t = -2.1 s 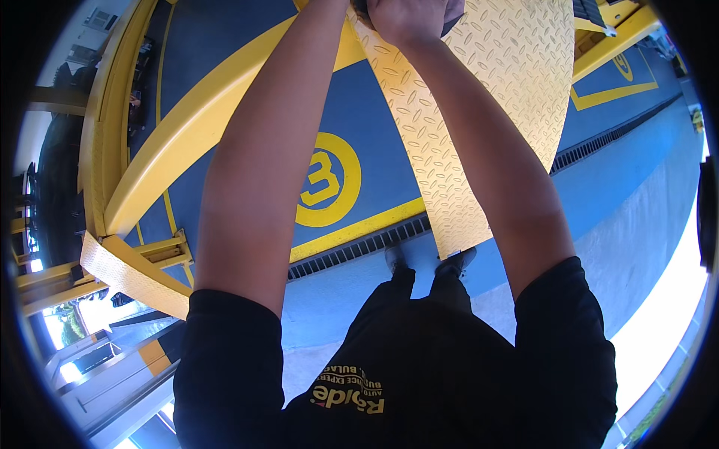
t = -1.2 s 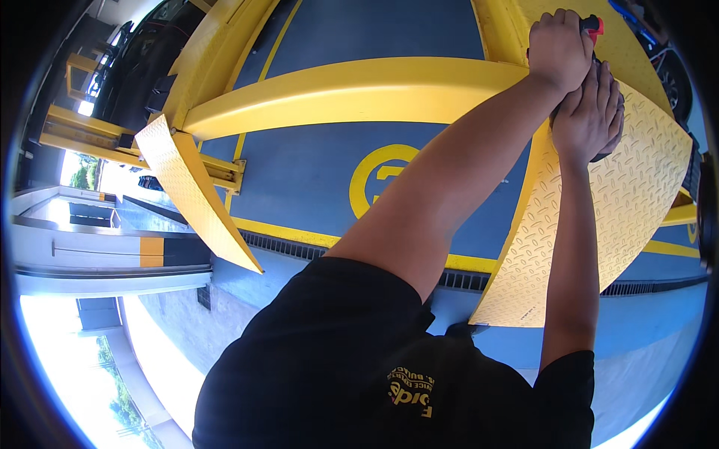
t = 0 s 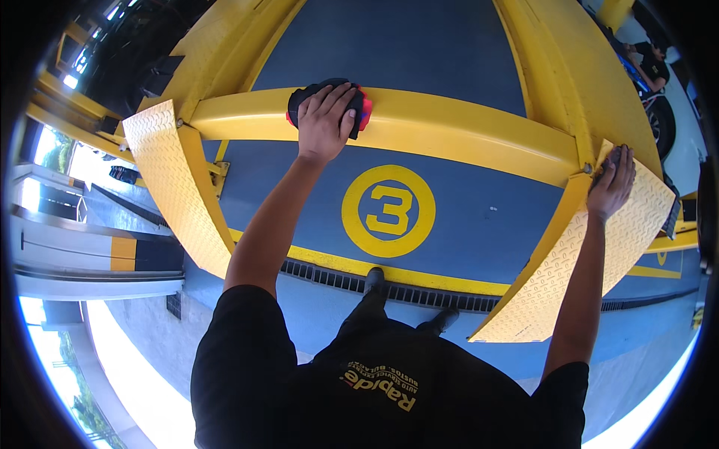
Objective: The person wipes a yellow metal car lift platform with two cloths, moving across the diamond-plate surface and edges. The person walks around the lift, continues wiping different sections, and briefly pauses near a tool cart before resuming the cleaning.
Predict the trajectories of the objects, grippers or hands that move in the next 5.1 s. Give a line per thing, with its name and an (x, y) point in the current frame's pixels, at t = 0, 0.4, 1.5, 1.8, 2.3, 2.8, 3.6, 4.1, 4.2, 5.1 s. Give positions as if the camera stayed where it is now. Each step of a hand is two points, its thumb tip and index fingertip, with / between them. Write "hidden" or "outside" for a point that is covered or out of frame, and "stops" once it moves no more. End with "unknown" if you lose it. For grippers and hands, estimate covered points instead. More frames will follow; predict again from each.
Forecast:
black and red cloth: (329, 107) (213, 108) (541, 140) (544, 142) (543, 144) (539, 167) (210, 127) (320, 147) (296, 147) (227, 144)
round dirty gray-brown cloth: (613, 173) (623, 185) (609, 178) (610, 179) (609, 180) (611, 173) (628, 189) (626, 190) (624, 194) (617, 183)
left hand: (353, 108)/(353, 88) (216, 100)/(220, 90) (562, 164)/(567, 138) (553, 165)/(568, 153) (540, 176)/(563, 167) (535, 186)/(558, 179) (206, 126)/(203, 128) (296, 143)/(303, 135) (271, 142)/(283, 130) (208, 137)/(218, 125)
right hand: (613, 162)/(624, 144) (626, 170)/(636, 156) (603, 162)/(620, 148) (604, 162)/(621, 149) (604, 163)/(622, 149) (611, 163)/(624, 147) (632, 177)/(641, 161) (631, 177)/(639, 163) (628, 180)/(638, 166) (620, 170)/(631, 156)

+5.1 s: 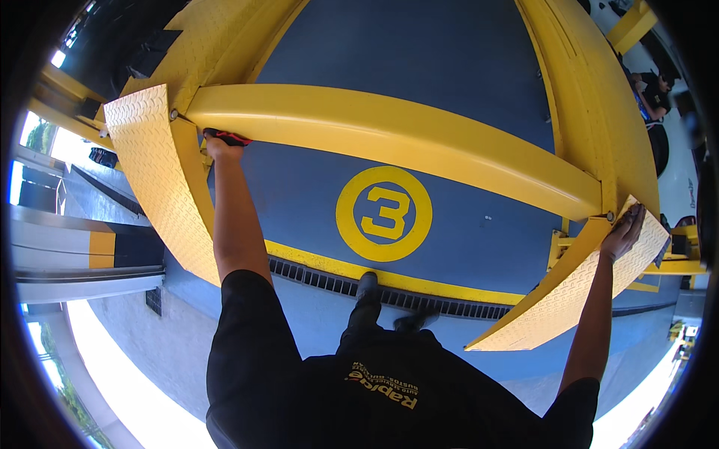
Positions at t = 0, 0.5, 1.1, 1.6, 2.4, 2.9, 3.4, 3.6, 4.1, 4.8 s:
black and red cloth: (226, 138) (455, 188) (555, 233) (624, 214) (629, 218) (628, 217) (625, 209) (624, 208) (624, 212) (619, 216)
round dirty gray-brown cloth: (627, 226) (627, 228) (622, 228) (563, 290) (488, 342) (616, 248) (506, 340) (505, 343) (586, 288) (547, 334)
left hand: (205, 129)/(217, 115) (441, 152)/(461, 146) (558, 215)/(568, 219) (613, 223)/(628, 212) (628, 219)/(637, 215) (627, 219)/(637, 217) (620, 211)/(632, 206) (616, 215)/(630, 202) (614, 221)/(631, 205) (607, 229)/(622, 212)
right hand: (632, 215)/(642, 203) (630, 226)/(641, 212) (619, 213)/(635, 206) (562, 279)/(578, 275) (498, 345)/(489, 350) (629, 236)/(637, 240) (510, 338)/(515, 342) (511, 343)/(512, 347) (596, 281)/(605, 281) (559, 334)/(549, 341)

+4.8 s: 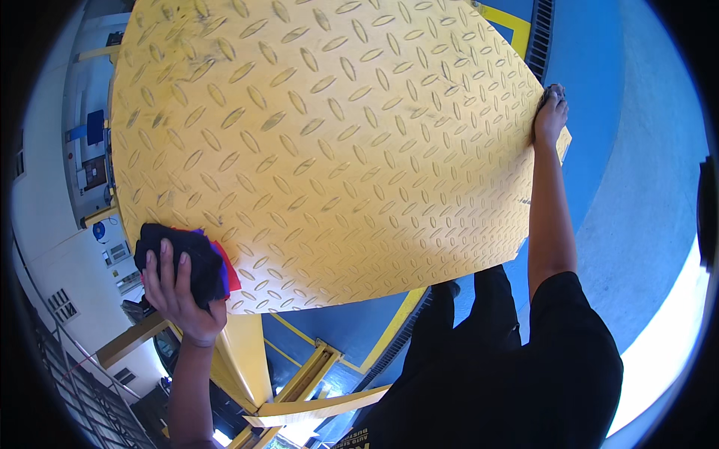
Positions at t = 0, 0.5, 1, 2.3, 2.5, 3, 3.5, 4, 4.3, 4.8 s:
black and red cloth: (185, 264) (184, 277) (183, 269) (447, 227) (497, 227) (497, 177) (169, 96) (524, 155) (537, 154) (309, 30)
round dirty gray-brown cloth: (548, 109) (174, 185) (526, 155) (575, 296) (579, 313) (582, 320) (593, 229) (622, 258) (642, 270) (638, 258)
left hand: (211, 289)/(178, 250) (192, 297)/(182, 263) (176, 274)/(169, 245) (455, 241)/(462, 212) (497, 242)/(514, 220) (502, 195)/(512, 166) (205, 54)/(156, 31) (530, 171)/(539, 144) (543, 163)/(550, 146) (338, 28)/outside
right hand: (553, 91)/(565, 100) (154, 232)/(125, 179) (528, 146)/(544, 135) (580, 287)/(574, 285) (587, 304)/(582, 302) (595, 310)/(588, 303) (601, 211)/(589, 211) (628, 245)/(620, 245) (654, 257)/(646, 254) (649, 243)/(639, 240)

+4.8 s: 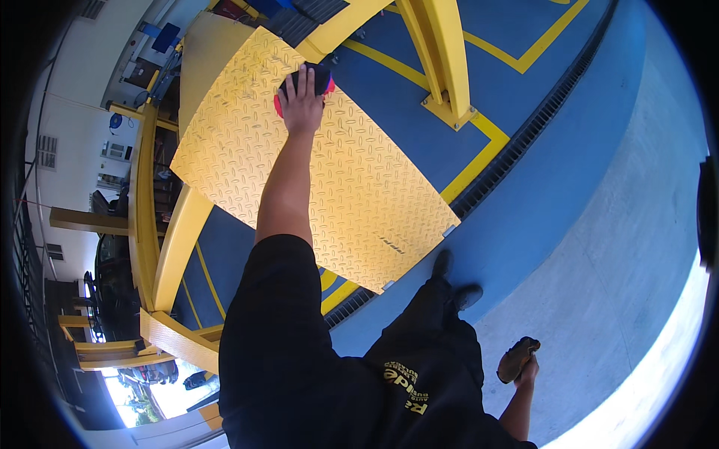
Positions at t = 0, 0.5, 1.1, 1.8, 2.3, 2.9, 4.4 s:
black and red cloth: (304, 89) (266, 63) outside hidden hidden hidden hidden
round dirty gray-brown cloth: (517, 359) (574, 316) (613, 229) (644, 156) (627, 113) (606, 42) outside
left hand: (319, 93)/(307, 69) (283, 54)/(260, 44) unknown
right hand: (534, 350)/(525, 344) (589, 300)/(579, 299) (622, 218)/(611, 218) (650, 146)/(642, 143) (629, 101)/(623, 104) (598, 23)/(597, 27) outside

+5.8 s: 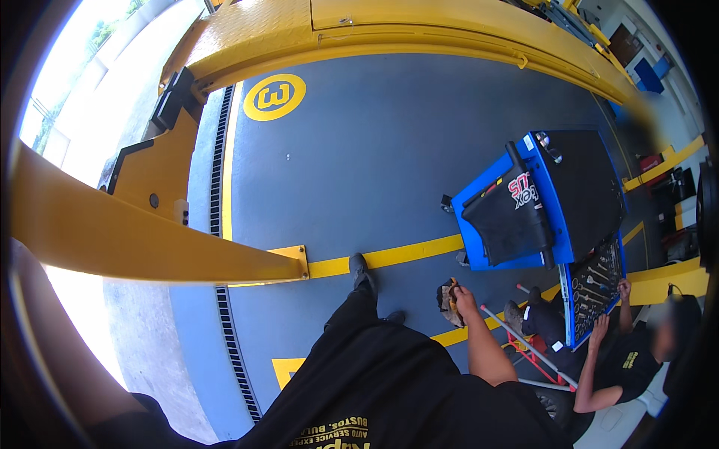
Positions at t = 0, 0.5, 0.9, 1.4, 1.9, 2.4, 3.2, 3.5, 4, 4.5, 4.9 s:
black and red cloth: hidden hidden hidden (216, 83) (234, 82) (234, 102) (230, 114) (220, 57) (215, 69) (222, 75) (221, 76)
round dirty gray-brown cloth: (451, 302) (395, 174) (314, 37) (230, 34) (200, 48) (204, 58) (224, 13) (212, 54) (238, 36) (226, 39) (222, 44)
right hand: (456, 287)/(452, 286) (398, 159)/(390, 159) (321, 11)/(309, 15) (224, 38)/(216, 36) (198, 52)/(191, 50) (199, 62)/(193, 56) (220, 14)/(216, 16) (213, 61)/(197, 61) (240, 41)/(227, 43) (224, 43)/(215, 45) (220, 50)/(211, 51)

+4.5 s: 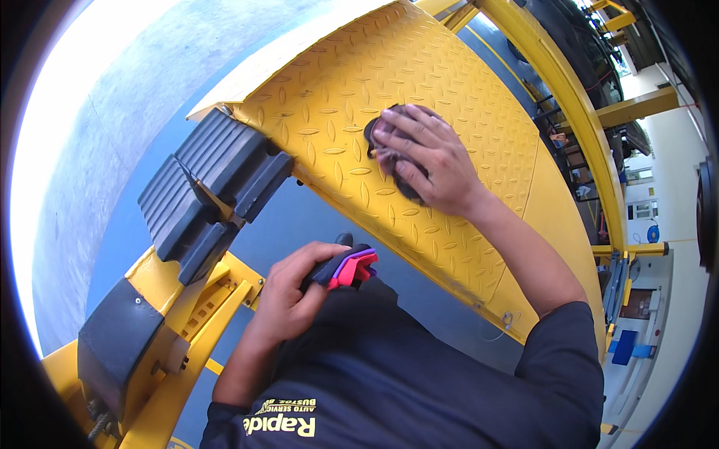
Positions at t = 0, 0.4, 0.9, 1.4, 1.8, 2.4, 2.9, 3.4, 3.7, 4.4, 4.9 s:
black and red cloth: (343, 267) (340, 267) (354, 270) (340, 174) (369, 133) (361, 134) (361, 130) (350, 125) (353, 125) (358, 130) (386, 143)
round dirty gray-brown cloth: (407, 152) (394, 154) (394, 126) (406, 90) (494, 104) (469, 196) (439, 233) (508, 112) (484, 141) (518, 119) (433, 36)
left hand: (322, 281)/(344, 251) (321, 279)/(341, 251) (330, 280)/(353, 249) (328, 185)/(338, 144) (391, 165)/(397, 121) (376, 159)/(377, 108) (391, 140)/(378, 109) (363, 141)/(363, 108) (366, 140)/(369, 107) (377, 156)/(380, 114) (403, 179)/(415, 152)
right hand: (398, 158)/(383, 129) (381, 164)/(368, 135) (377, 148)/(360, 107) (387, 101)/(380, 68) (477, 100)/(478, 77) (452, 215)/(443, 176) (419, 259)/(408, 215) (496, 96)/(502, 85) (462, 137)/(472, 110) (506, 104)/(515, 97) (406, 21)/(421, 12)

